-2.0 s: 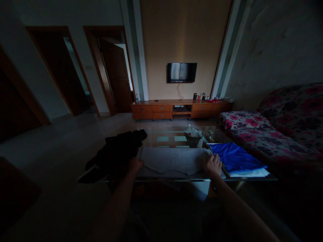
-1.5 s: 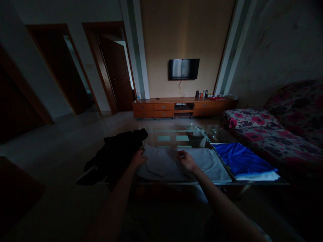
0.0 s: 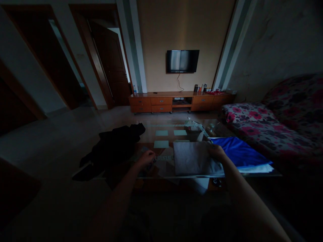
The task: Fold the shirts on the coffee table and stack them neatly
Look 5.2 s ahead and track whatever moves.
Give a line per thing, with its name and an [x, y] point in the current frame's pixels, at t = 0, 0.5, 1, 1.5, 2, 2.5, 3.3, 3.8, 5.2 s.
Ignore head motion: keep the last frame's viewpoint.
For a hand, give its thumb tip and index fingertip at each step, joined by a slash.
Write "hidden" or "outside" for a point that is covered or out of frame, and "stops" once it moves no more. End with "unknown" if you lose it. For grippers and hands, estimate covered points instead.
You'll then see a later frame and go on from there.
light grey shirt: [196, 159] [192, 158] [188, 157] [176, 172] [169, 175] [168, 175] [169, 174] [172, 174] [175, 168]
left hand: [155, 154]/[155, 156] [156, 155]/[156, 157] [163, 154]/[163, 152] [174, 162]/[168, 143] [171, 157]/[169, 151] [173, 161]/[172, 153] [173, 160]/[172, 151] [171, 163]/[169, 153] [162, 153]/[163, 148]

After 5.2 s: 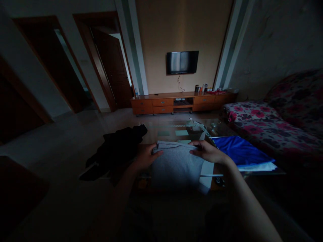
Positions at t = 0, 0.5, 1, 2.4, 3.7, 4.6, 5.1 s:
light grey shirt: [177, 166] [171, 169] [174, 149] [174, 152] [174, 154] [173, 160] [174, 161]
left hand: [163, 152]/[164, 147] [152, 151]/[156, 144] [156, 152]/[154, 153] [159, 158]/[158, 153] [174, 167]/[172, 156] [172, 164]/[168, 154] [171, 162]/[169, 151]
right hand: [190, 153]/[188, 151] [183, 141]/[182, 140] [189, 145]/[190, 143] [191, 156]/[192, 154] [175, 160]/[174, 153] [175, 158]/[177, 150] [179, 154]/[181, 148]

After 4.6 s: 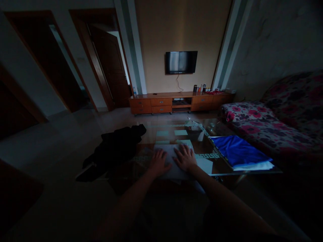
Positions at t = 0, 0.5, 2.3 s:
left hand: [171, 164]/[168, 154] [171, 162]/[168, 151] [158, 152]/[157, 150]
right hand: [175, 158]/[176, 149] [178, 154]/[180, 147] [187, 152]/[185, 150]

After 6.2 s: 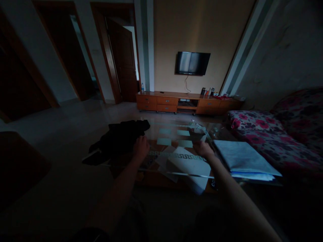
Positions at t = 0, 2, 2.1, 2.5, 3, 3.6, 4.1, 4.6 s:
black printed T-shirt: [128, 132] [184, 154] [181, 157] [179, 155] [180, 157] [176, 164] [176, 159] [173, 159]
left hand: [148, 144]/[149, 140] [180, 145]/[183, 126] [179, 141]/[184, 129] [161, 127]/[161, 126] [154, 127]/[156, 128] [175, 146]/[180, 133] [170, 135]/[171, 131] [163, 126]/[163, 124]

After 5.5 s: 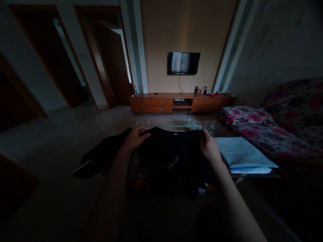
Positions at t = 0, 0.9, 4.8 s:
black printed T-shirt: [173, 159] [182, 163] [173, 164]
left hand: [151, 134]/[149, 133] [131, 117]/[130, 121] [61, 121]/[71, 112]
right hand: [200, 136]/[197, 134] [221, 108]/[223, 110] [277, 108]/[270, 112]

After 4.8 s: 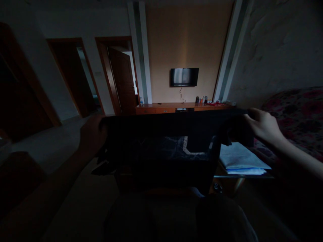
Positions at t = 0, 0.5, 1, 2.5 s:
black printed T-shirt: [173, 148] [177, 155] [179, 158] [173, 164]

